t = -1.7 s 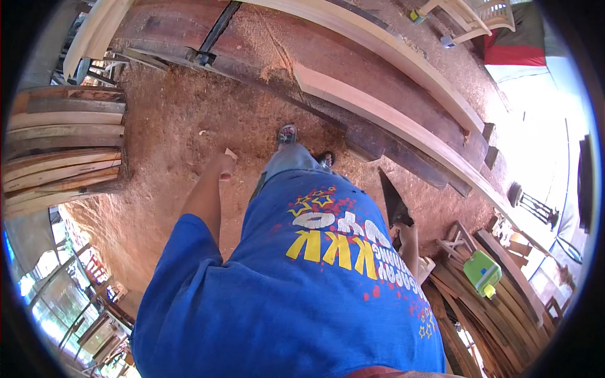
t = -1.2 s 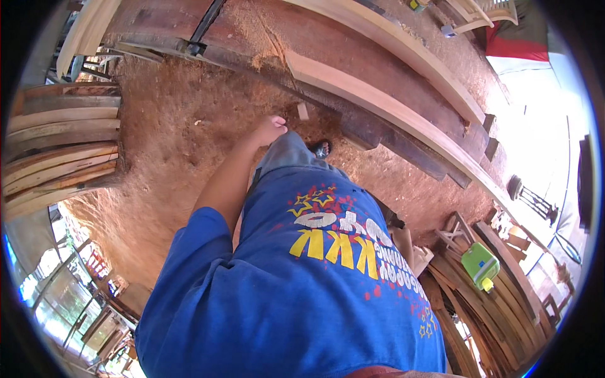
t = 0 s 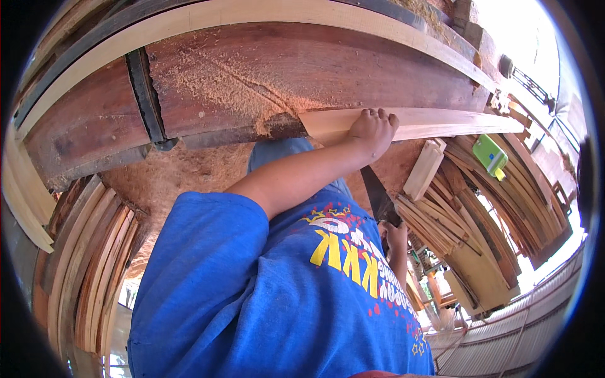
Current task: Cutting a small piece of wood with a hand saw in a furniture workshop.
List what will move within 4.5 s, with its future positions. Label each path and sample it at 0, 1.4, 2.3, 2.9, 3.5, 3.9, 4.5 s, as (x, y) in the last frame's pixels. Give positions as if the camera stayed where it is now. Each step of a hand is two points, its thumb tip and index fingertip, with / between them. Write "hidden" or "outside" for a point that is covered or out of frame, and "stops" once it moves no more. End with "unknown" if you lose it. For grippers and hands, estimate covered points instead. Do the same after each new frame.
hand saw with dark handle: (380, 200) (348, 194) (303, 215) (342, 203) (430, 199) (460, 183) (482, 158)
long pale plank with angled end: (444, 122) (334, 52) (429, 113) (443, 114) (467, 132) (481, 145) (505, 160)
left hand: (383, 131)/(386, 117) (94, 132)/(88, 123) (368, 87)/(377, 66) (393, 79)/(397, 60) (457, 97)/(463, 83) (462, 109)/(467, 93) (492, 110)/(484, 102)
right hand: (383, 222)/(386, 217) (346, 210)/(349, 206) (300, 224)/(300, 223) (342, 208)/(339, 210) (414, 216)/(416, 211) (445, 207)/(443, 200) (464, 183)/(465, 179)

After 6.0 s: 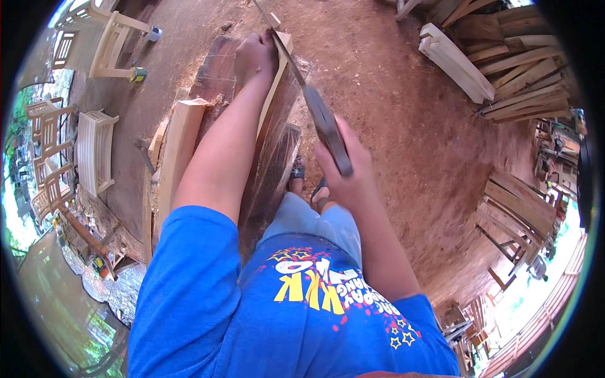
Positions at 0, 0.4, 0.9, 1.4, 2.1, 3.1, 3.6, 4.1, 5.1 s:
hand saw with dark handle: (301, 80) (297, 51) (301, 94) (326, 130) (315, 116) (328, 142) (295, 59) (289, 48) (302, 82)
left hand: (268, 29)/(261, 44) (271, 27)/(265, 43) (267, 29)/(260, 45) (269, 30)/(262, 44) (270, 26)/(264, 41) (269, 93)/(250, 79) (269, 88)/(249, 76) (272, 90)/(251, 76) (265, 88)/(247, 76)
right hand: (320, 146)/(334, 114) (312, 123)/(323, 94) (325, 177)/(336, 143) (347, 220)/(360, 185) (336, 192)/(347, 156) (346, 227)/(358, 195) (303, 119)/(313, 92) (303, 115)/(315, 85) (318, 146)/(324, 118)

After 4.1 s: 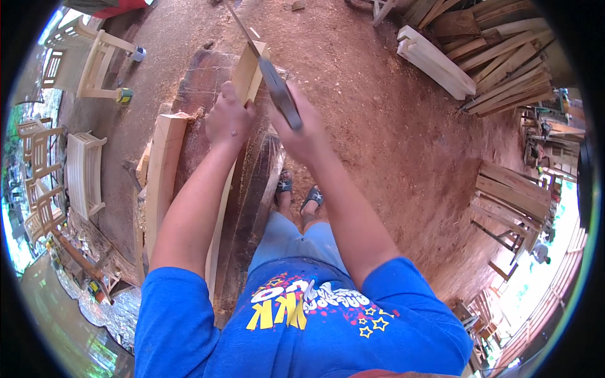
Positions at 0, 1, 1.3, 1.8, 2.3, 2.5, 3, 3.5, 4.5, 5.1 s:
hand saw with dark handle: (259, 57) (274, 87) (309, 154) (270, 83) (259, 61) (256, 54) (278, 93) (253, 47) (285, 122) (251, 57)
left hand: (248, 102)/(228, 89) (242, 100)/(223, 90) (245, 101)/(226, 91) (243, 100)/(225, 91) (244, 101)/(226, 91) (245, 97)/(226, 86) (247, 103)/(227, 75) (246, 98)/(236, 64) stops
right hand: (277, 120)/(287, 91) (294, 149)/(298, 122) (339, 248)/(349, 215) (290, 148)/(297, 118) (277, 123)/(283, 97) (270, 107)/(278, 85) (294, 160)/(301, 127) (266, 99)/(279, 74) (310, 197)/(319, 165) (266, 105)/(272, 84)

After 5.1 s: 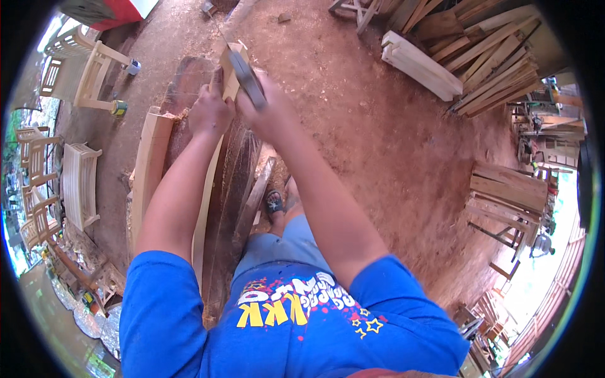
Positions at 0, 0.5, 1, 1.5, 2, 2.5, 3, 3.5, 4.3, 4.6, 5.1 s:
hand saw with dark handle: (233, 55) (247, 70) (286, 150) (248, 68) (239, 60) (266, 111) (273, 133) (230, 42) (228, 35) (284, 145) (230, 42)
right hand: (245, 98)/(253, 80) (263, 124)/(269, 97) (317, 242)/(325, 211) (238, 76)/(247, 66) (248, 93)/(256, 78) (294, 187)/(301, 156) (303, 217)/(312, 184) (234, 72)/(244, 73) (237, 79)/(245, 76) (316, 238)/(325, 204) (241, 93)/(248, 85)

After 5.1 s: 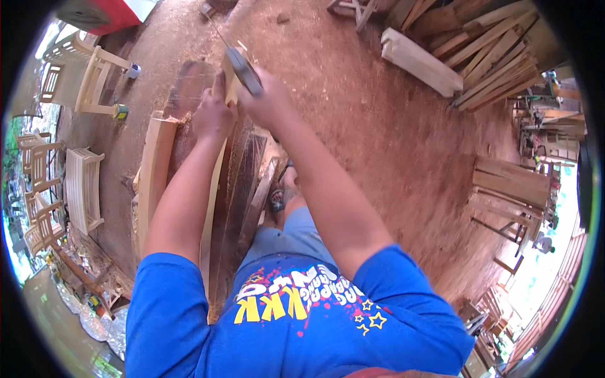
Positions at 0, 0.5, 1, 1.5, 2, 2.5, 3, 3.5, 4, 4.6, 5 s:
hand saw with dark handle: (229, 48) (256, 92) (280, 143) (223, 42) (268, 125) (272, 126) (227, 43) (281, 139) (264, 117) (229, 45) (286, 147)
right hand: (241, 98)/(249, 90) (272, 144)/(277, 121) (309, 224)/(316, 191) (229, 74)/(237, 70) (297, 192)/(304, 159) (302, 211)/(311, 176) (230, 71)/(239, 72) (308, 217)/(314, 185) (285, 185)/(294, 151) (237, 87)/(245, 83) (316, 232)/(325, 197)

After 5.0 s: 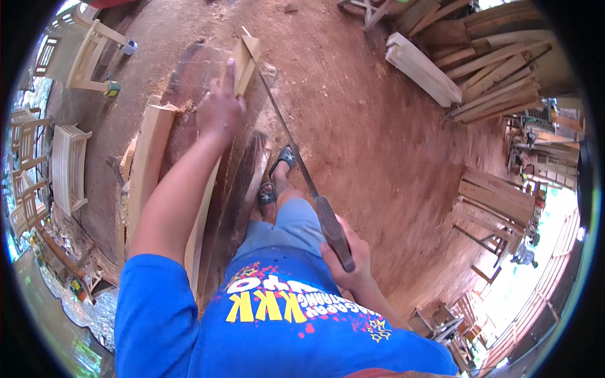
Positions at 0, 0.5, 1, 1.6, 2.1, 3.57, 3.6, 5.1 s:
hand saw with dark handle: (294, 147) (262, 85) (248, 35) (256, 47) (256, 47) (238, 39) (237, 38) (262, 73)
left hand: (236, 98)/(228, 61) (236, 93)/(229, 57) (241, 96)/(234, 58) (246, 109)/(241, 69) (246, 116)/(247, 80) (243, 89)/(228, 63) (241, 91)/(228, 64) (235, 91)/(229, 56)
right hand: (318, 238)/(330, 204) (283, 148)/(290, 123) (257, 88)/(263, 72) (319, 84)/(317, 83) (294, 111)/(295, 112) (238, 73)/(260, 56) (239, 74)/(259, 56) (275, 131)/(282, 114)

